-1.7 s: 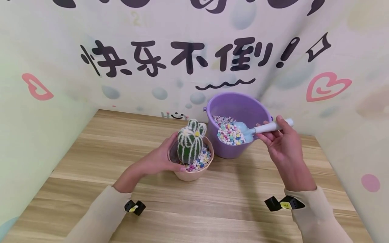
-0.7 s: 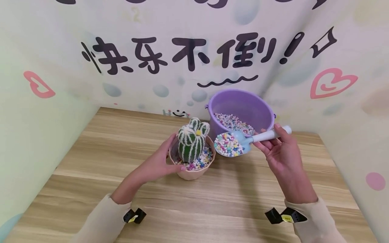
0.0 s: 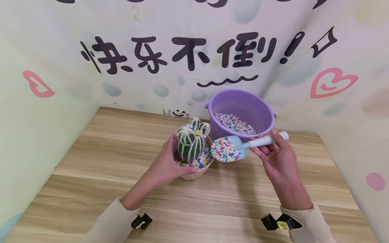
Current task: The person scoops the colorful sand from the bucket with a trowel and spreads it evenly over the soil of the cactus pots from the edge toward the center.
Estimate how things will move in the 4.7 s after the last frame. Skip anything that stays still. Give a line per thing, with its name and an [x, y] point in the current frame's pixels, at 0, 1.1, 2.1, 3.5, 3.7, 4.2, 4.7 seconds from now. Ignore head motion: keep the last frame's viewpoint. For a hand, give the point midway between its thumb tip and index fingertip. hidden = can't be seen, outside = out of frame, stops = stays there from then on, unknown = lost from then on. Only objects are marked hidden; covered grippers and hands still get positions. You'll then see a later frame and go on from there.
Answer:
light blue plastic trowel: [245, 146] [241, 146] [238, 144] [235, 141] [235, 141] [234, 141] [232, 138]
right hand: [270, 130] [265, 132] [260, 130] [257, 126] [257, 126] [256, 126] [252, 125]

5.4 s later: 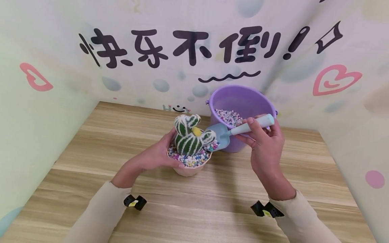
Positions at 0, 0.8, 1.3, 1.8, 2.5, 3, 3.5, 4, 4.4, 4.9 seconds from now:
light blue plastic trowel: [232, 132] [231, 128] [228, 127] [228, 125] [225, 125] [228, 124] [249, 107] [258, 90] [256, 90] [250, 96]
right hand: [251, 119] [248, 116] [241, 116] [240, 115] [236, 116] [243, 111] [274, 90] [284, 70] [276, 69] [265, 77]

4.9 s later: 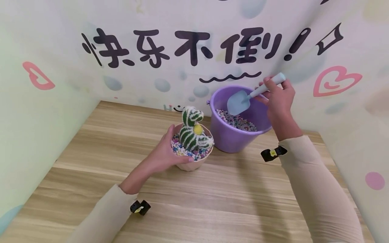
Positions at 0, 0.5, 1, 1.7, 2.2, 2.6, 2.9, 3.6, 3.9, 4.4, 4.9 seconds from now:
light blue plastic trowel: [250, 97] [246, 100] [244, 99] [242, 102] [241, 104] [245, 108] [244, 110] [244, 112] [243, 111] [241, 110] [244, 104]
right hand: [266, 78] [258, 82] [253, 83] [251, 87] [248, 89] [253, 90] [253, 91] [253, 93] [253, 93] [255, 91] [263, 88]

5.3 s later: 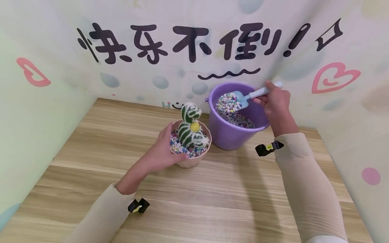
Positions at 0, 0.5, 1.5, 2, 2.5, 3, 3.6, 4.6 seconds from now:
light blue plastic trowel: [246, 98] [252, 98] [256, 109] [251, 115] [248, 121] [243, 125] [240, 132] [230, 138]
right hand: [266, 83] [274, 83] [282, 96] [277, 102] [272, 108] [267, 113] [265, 118] [254, 125]

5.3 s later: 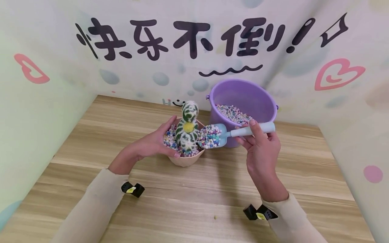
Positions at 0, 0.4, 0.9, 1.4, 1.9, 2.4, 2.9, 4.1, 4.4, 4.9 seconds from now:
light blue plastic trowel: [230, 134] [230, 131] [229, 128] [229, 125] [227, 121] [224, 120] [232, 113] [260, 90] [258, 90] [252, 91]
right hand: [253, 120] [251, 118] [250, 115] [250, 113] [243, 110] [234, 112] [249, 100] [289, 71] [284, 72] [271, 72]

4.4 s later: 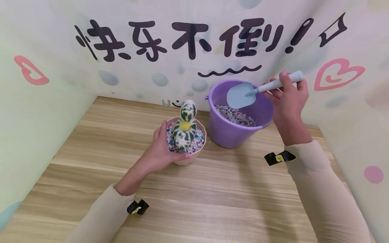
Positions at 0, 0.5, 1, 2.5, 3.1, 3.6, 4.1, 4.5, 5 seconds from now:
light blue plastic trowel: [257, 90] [251, 91] [244, 92] [240, 95] [239, 94] [238, 98] [240, 101] [241, 106] [242, 107]
right hand: [283, 72] [270, 73] [256, 75] [245, 81] [245, 82] [242, 84] [247, 83] [251, 84] [253, 87]

